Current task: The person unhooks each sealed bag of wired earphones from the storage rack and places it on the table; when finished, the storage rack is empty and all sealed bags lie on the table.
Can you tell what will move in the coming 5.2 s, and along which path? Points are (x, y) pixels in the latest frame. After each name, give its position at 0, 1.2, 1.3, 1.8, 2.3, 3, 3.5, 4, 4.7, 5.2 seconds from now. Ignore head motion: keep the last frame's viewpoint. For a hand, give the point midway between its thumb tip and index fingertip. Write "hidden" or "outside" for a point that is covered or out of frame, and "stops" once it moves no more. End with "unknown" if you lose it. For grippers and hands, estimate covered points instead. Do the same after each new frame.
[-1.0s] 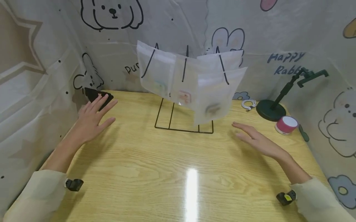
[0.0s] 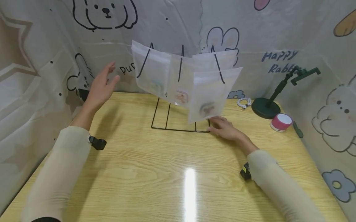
sealed bag with teal earphones: (151, 70) (152, 74) (151, 75) (147, 77) (143, 87) (133, 102) (116, 108) (111, 111) (118, 112) (120, 115)
left hand: (119, 70) (137, 48) (137, 49) (131, 55) (129, 62) (115, 73) (100, 81) (96, 86) (106, 85) (111, 90)

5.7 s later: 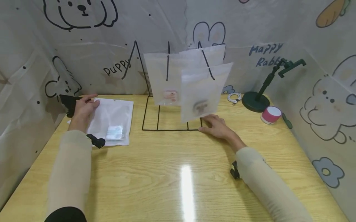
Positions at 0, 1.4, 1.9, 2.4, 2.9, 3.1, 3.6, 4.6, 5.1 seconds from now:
sealed bag with teal earphones: (111, 121) (126, 122) stops
sealed bag with pink earphones: (166, 80) (166, 80) (165, 80) (164, 85) (163, 97) (161, 102) (152, 111) (81, 129) (87, 126)
left hand: (101, 98) (136, 74) (149, 62) (150, 67) (148, 77) (145, 80) (138, 84) (60, 96) (67, 98)

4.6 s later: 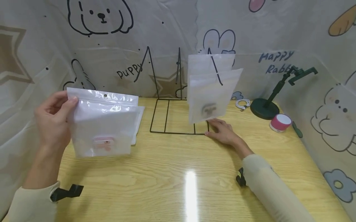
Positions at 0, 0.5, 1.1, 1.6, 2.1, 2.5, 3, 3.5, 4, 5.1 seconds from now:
sealed bag with pink earphones: (103, 123) (104, 123) (112, 119) (116, 119) (118, 123) stops
left hand: (79, 96) (84, 98) (100, 93) (104, 96) (110, 103) (111, 99) (125, 92) (152, 93) (163, 109) (159, 122)

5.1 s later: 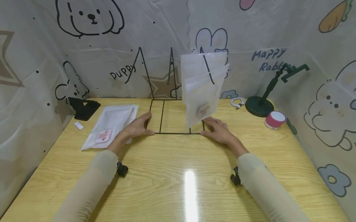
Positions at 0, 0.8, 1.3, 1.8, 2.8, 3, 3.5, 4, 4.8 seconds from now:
sealed bag with black earphones: (204, 97) (204, 97) (204, 97) (204, 97) (209, 107) (213, 105) (230, 121) (247, 128) (232, 132)
right hand: (201, 124) (211, 119) (226, 93) (227, 72) (227, 83) (231, 83) (248, 90) (265, 100) (243, 106)

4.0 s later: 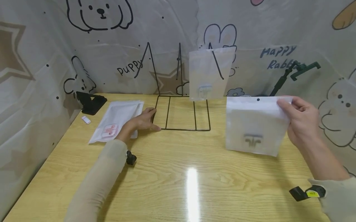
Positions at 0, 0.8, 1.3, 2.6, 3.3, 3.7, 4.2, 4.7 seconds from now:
sealed bag with black earphones: (256, 126) (239, 130) (237, 131) (239, 140) stops
sealed bag with light blue earphones: (210, 74) (210, 74) (210, 74) (211, 74) (212, 80) (217, 85) (219, 103) (229, 110)
right hand: (275, 98) (250, 104) (249, 107) (229, 56) (225, 56) (230, 65) (235, 79) (246, 86)

